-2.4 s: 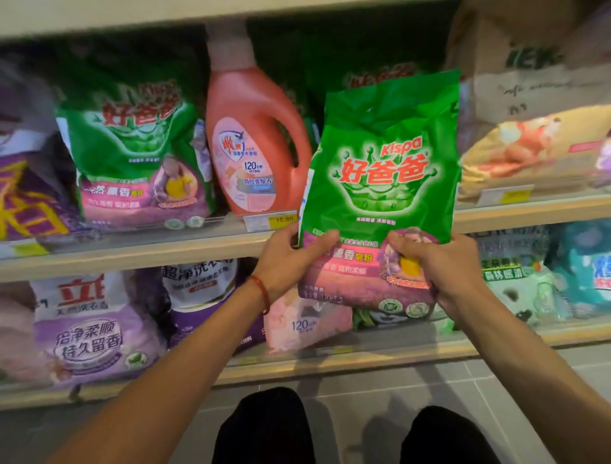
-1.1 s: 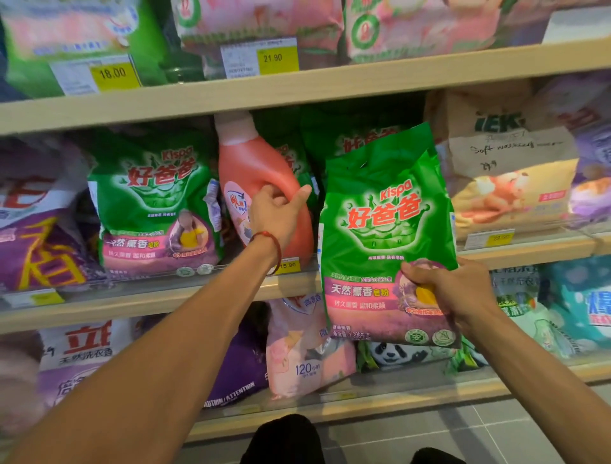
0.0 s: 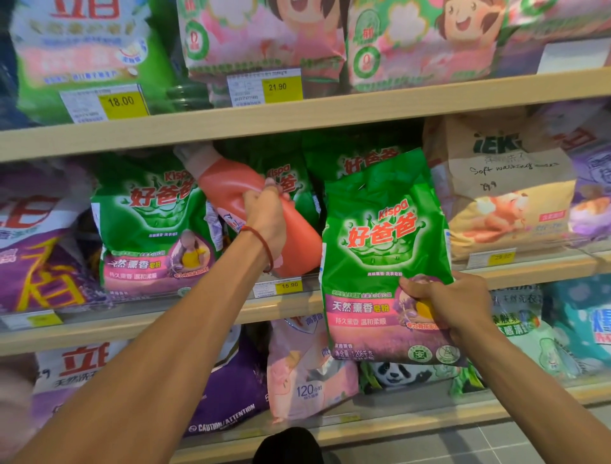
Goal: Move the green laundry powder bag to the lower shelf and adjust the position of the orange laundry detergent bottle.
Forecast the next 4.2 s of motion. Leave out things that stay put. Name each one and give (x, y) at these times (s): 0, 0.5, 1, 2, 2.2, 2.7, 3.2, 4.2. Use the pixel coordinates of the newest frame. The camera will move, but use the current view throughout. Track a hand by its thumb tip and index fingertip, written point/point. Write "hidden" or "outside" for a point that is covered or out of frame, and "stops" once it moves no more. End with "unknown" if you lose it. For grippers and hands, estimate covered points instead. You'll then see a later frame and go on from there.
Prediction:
green laundry powder bag: (387, 259) (388, 257) (386, 256) (297, 217) (292, 212) (276, 210) stops
orange laundry detergent bottle: (253, 208) (251, 208) (235, 219) (163, 258) (171, 252) (177, 253) (186, 255) (198, 264)
left hand: (272, 185)/(270, 190) (261, 178)/(257, 183) (234, 175)/(236, 180) (173, 206)/(176, 234) (185, 203)/(183, 227) (200, 203)/(197, 227) (209, 211)/(207, 230) (232, 237)/(230, 250)
right hand: (394, 281)/(411, 277) (398, 279)/(413, 281) (396, 275)/(415, 283) (303, 226)/(321, 230) (296, 215)/(314, 220) (286, 217)/(314, 214) (242, 284)/(246, 238) (224, 304)/(239, 269)

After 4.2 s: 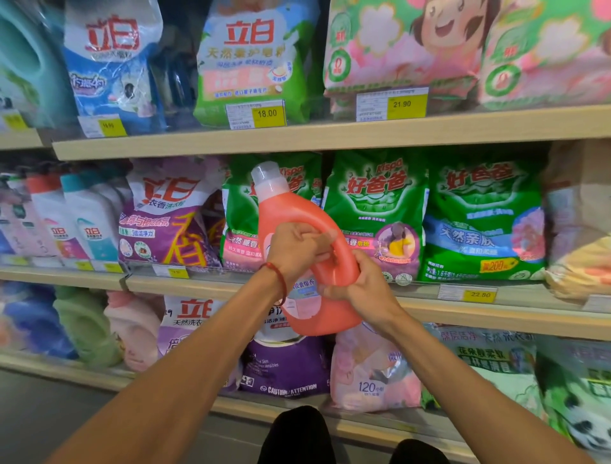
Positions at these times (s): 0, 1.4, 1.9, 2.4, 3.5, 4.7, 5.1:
orange laundry detergent bottle: (303, 254) (273, 248) (148, 169) hidden outside outside outside
left hand: (335, 236)/(330, 246) (269, 243)/(260, 261) (122, 140)/(118, 190) unknown
right hand: (319, 292)/(333, 263) (295, 287)/(296, 233) (177, 204)/(229, 180) unknown

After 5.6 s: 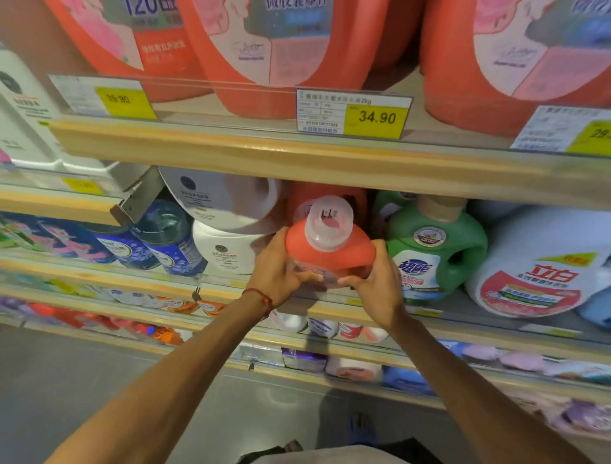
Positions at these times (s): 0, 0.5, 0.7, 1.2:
left hand: (326, 278)/(299, 235) (319, 269)/(292, 239) stops
right hand: (341, 284)/(359, 254) (335, 272)/(360, 244) (334, 270)/(371, 236) (338, 270)/(375, 242)

